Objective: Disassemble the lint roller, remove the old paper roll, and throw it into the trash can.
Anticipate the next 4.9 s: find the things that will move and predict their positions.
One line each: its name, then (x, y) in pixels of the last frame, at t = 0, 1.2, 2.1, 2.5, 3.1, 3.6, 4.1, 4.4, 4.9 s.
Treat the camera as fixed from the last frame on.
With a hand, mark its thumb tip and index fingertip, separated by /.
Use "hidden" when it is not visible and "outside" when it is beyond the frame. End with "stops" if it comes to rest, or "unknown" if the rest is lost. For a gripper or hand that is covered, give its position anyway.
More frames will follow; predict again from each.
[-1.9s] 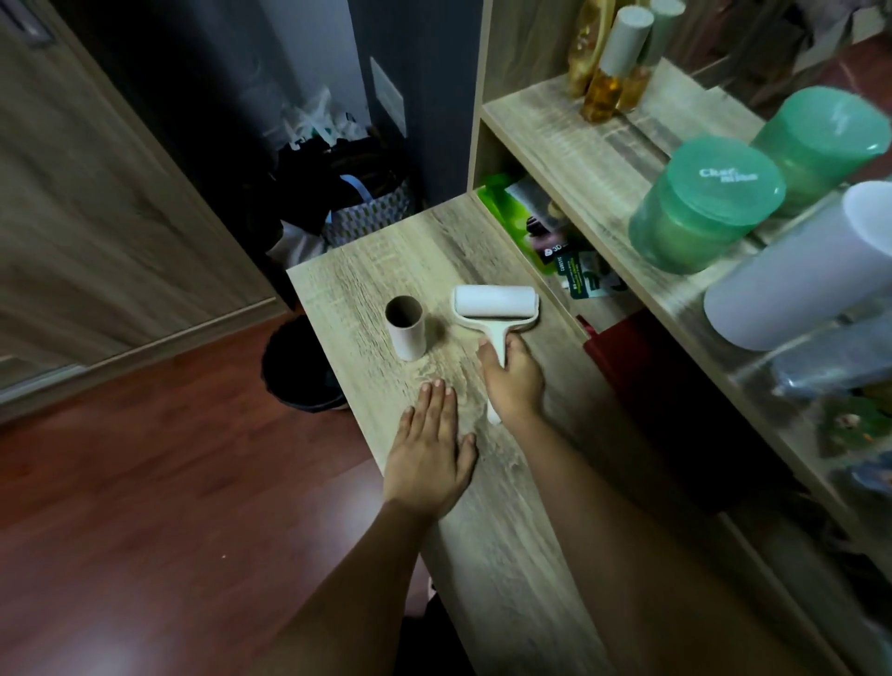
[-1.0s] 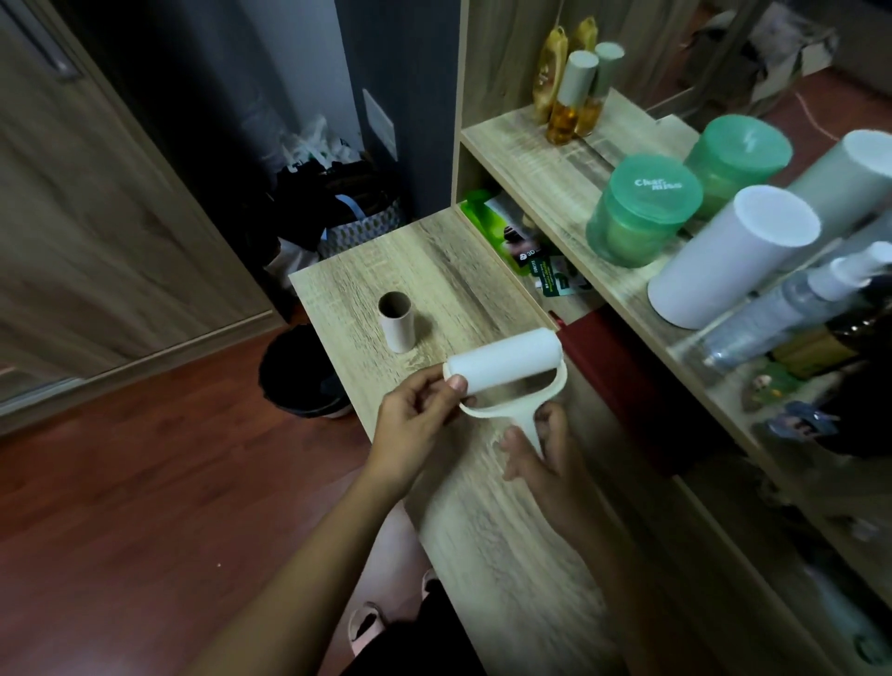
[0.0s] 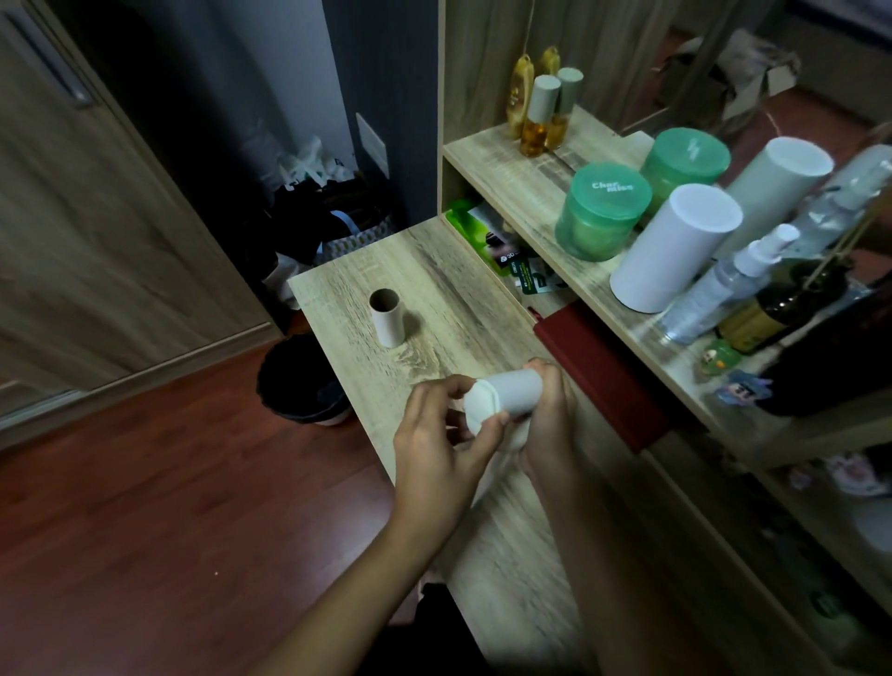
white lint roller handle: hidden (490, 449) (472, 447) (473, 429) (461, 428) (467, 437) (468, 435) (473, 443) (491, 432)
old white paper roll: (507, 394) (497, 386) (472, 381) (461, 364) (434, 358) (431, 365) (431, 359) (421, 342) (423, 329)
round white end cap: (481, 406) (464, 397) hidden hidden hidden hidden hidden hidden hidden
round white end cap: hidden hidden hidden (525, 366) (486, 353) (482, 363) (475, 349) (463, 330) (468, 322)
left hand: (504, 410)/(477, 388) (495, 401)/(462, 380) (449, 379)/(430, 347) (442, 364)/(418, 342) (408, 358)/(399, 351) (405, 359)/(393, 354) (401, 358)/(396, 363) (392, 342)/(387, 347) (398, 327)/(388, 328)
right hand: (527, 363)/(513, 374) (523, 357)/(511, 365) (516, 370)/(502, 366) (508, 349)/(494, 340) (487, 354)/(476, 324) (488, 357)/(469, 335) (489, 356)/(490, 321) (506, 372)/(505, 339) (524, 377)/(508, 375)

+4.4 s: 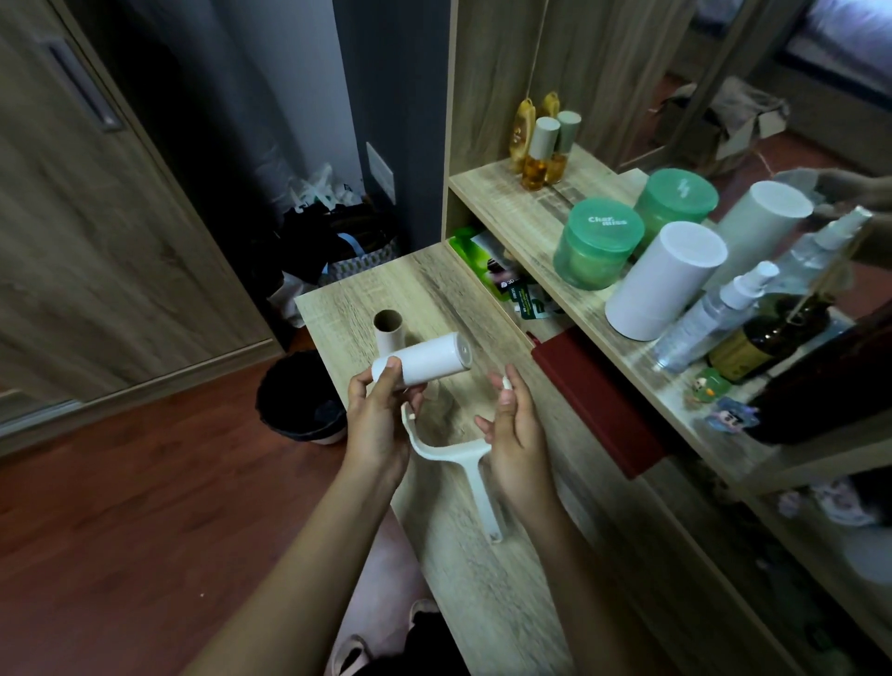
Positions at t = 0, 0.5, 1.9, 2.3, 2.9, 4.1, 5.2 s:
white lint roller handle: (470, 461) (488, 452) stops
old white paper roll: (422, 361) (425, 349) (466, 362) (478, 368) (480, 364) (493, 355) (482, 371)
round white end cap: (463, 351) (469, 342) (512, 365) (523, 366) (521, 361) (485, 345) (455, 357)
left hand: (394, 360)/(389, 365) (401, 346)/(391, 347) (433, 357)/(425, 338) (446, 373)/(435, 355) (414, 368)/(407, 369) (469, 340)/(474, 346) (463, 365)/(460, 354)
right hand: (503, 393)/(503, 361) (521, 399)/(506, 397) (493, 370)/(495, 348) (505, 371)/(508, 344) (506, 370)/(512, 346) (464, 365)/(482, 317) (465, 391)/(471, 343)

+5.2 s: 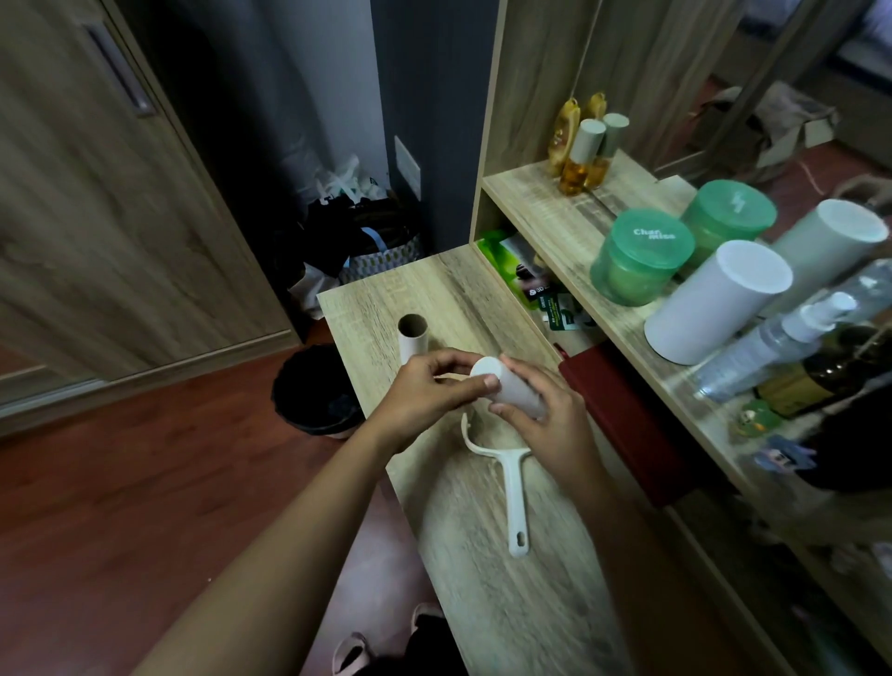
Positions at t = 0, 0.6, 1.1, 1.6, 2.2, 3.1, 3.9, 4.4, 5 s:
old white paper roll: (511, 387) (507, 390) (507, 391) (508, 390) (509, 392) (340, 374) (330, 416) (335, 406) (335, 406)
round white end cap: (488, 375) (482, 380) (479, 382) (464, 379) (436, 449) (424, 448) stops
left hand: (493, 381)/(490, 368) (491, 386)/(481, 366) (489, 391)/(477, 371) (475, 384)/(462, 372) (447, 460)/(430, 443) (255, 368)/(249, 358) (279, 375)/(268, 366) (280, 388)/(271, 372) (219, 323)/(217, 311)
right hand: (492, 407)/(501, 357) (499, 408)/(498, 360) (500, 410)/(497, 361) (494, 409)/(501, 362) (492, 408)/(507, 361) (272, 370)/(298, 332) (304, 388)/(319, 385) (314, 392)/(336, 385) (246, 317)/(265, 311)

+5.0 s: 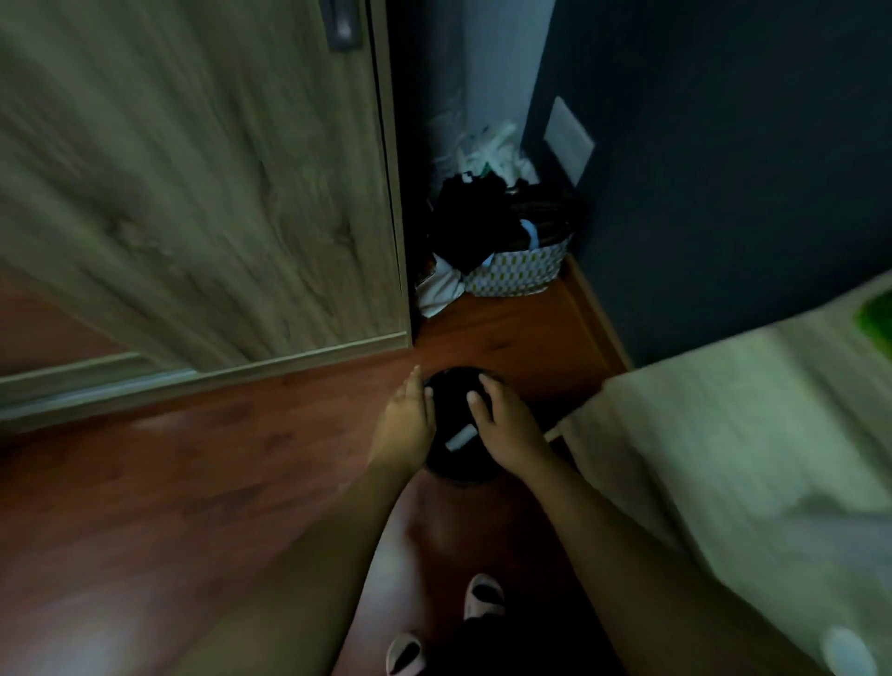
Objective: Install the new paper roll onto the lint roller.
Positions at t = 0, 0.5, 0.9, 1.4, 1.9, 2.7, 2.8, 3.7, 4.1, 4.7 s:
new white paper roll: (829, 535) (829, 535) (829, 535) (849, 518) (863, 526) outside outside outside outside outside
round white end cap: (847, 651) (847, 651) (847, 651) (847, 651) (847, 651) (847, 651) (847, 651) (856, 665) outside outside
left hand: (427, 390)/(415, 364) (628, 524)/(593, 456) outside/(828, 507) outside outside outside outside outside/(859, 629) outside outside
right hand: (471, 389)/(481, 370) (778, 656)/(740, 575) outside outside outside outside outside outside outside outside

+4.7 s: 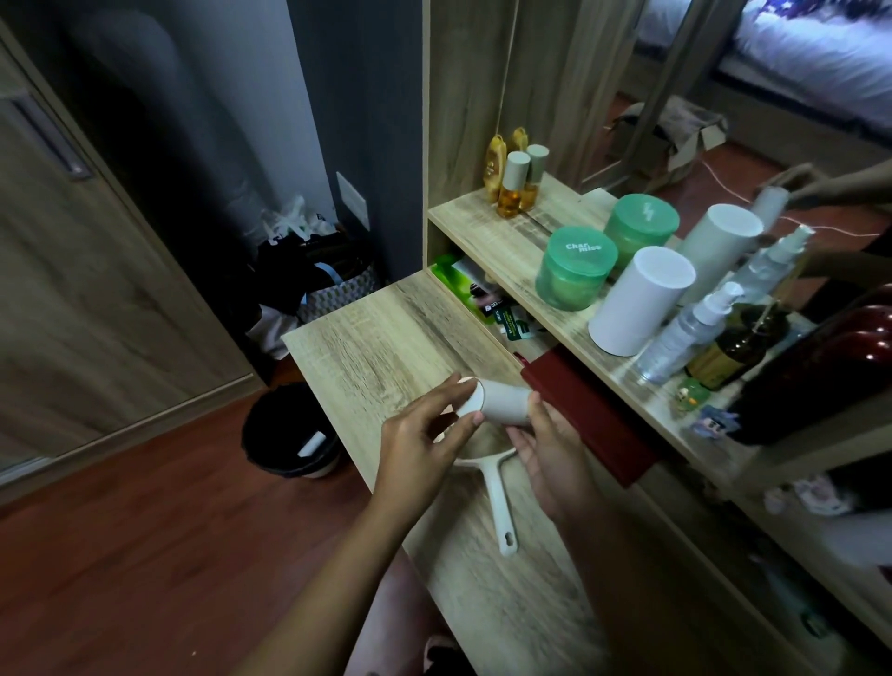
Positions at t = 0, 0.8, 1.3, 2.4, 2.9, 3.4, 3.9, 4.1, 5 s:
white lint roller handle: (491, 471) (491, 471) (491, 471) (499, 427) (490, 433) (490, 431) (482, 422) (479, 425) (465, 458)
new white paper roll: (499, 403) (437, 399) (440, 409) (409, 396) (424, 422) (424, 418) (421, 404) (420, 405) (424, 426)
round white end cap: (470, 399) (409, 371) hidden (392, 360) (421, 371) (421, 368) (423, 357) (423, 358) (435, 382)
round white end cap: hidden (464, 425) (452, 416) (426, 433) (427, 472) (428, 472) hidden hidden hidden
left hand: (477, 416)/(470, 386) (436, 371)/(418, 370) (437, 382)/(440, 400) (422, 380)/(400, 363) (436, 410)/(423, 377) (437, 407)/(427, 368) (445, 420)/(428, 360) (444, 422)/(428, 364) (446, 449)/(437, 379)
right hand: (535, 394)/(517, 390) (462, 427)/(481, 422) (456, 416)/(482, 394) (484, 419)/(493, 430) (475, 422)/(490, 439) (467, 418)/(487, 433) (469, 398)/(486, 421) (462, 405)/(479, 429) (469, 386)/(453, 408)

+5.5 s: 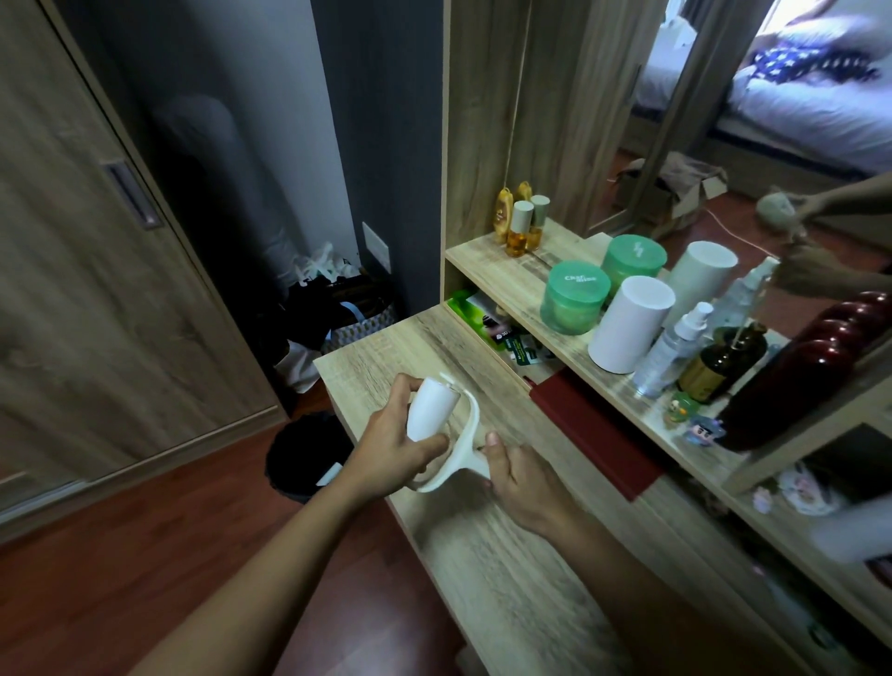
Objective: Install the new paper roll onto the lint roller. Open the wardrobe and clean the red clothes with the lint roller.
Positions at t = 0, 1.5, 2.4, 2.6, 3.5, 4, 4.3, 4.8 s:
white lint roller handle: (470, 459) (488, 416) (357, 382) (259, 356) (173, 196) (172, 176) (162, 172) (84, 176)
new white paper roll: (428, 420) (455, 380) (331, 340) (237, 321) (161, 170) (161, 151) (150, 145) (68, 148)
round white end cap: (442, 385) (490, 350) (359, 316) (270, 297) (187, 157) (188, 139) (178, 133) (99, 134)
round white end cap: hidden (419, 417) (297, 369) (196, 348) (129, 181) (128, 160) (117, 154) (32, 159)
wooden sliding wardrobe door: (116, 307) (116, 307) (116, 307) (116, 307) (116, 307) outside outside outside
left hand: (447, 437)/(430, 396) (434, 350)/(409, 299) (329, 353)/(310, 319) (187, 320)/(178, 296) (124, 219)/(125, 223) (131, 216)/(134, 220) (110, 222)/(97, 229) (40, 228)/(49, 233)
right hand: (486, 437)/(484, 484) (485, 423)/(484, 457) (356, 384)/(362, 419) (258, 358)/(264, 392) (170, 191)/(174, 218) (170, 176)/(170, 198) (159, 173)/(159, 194) (79, 176)/(83, 202)

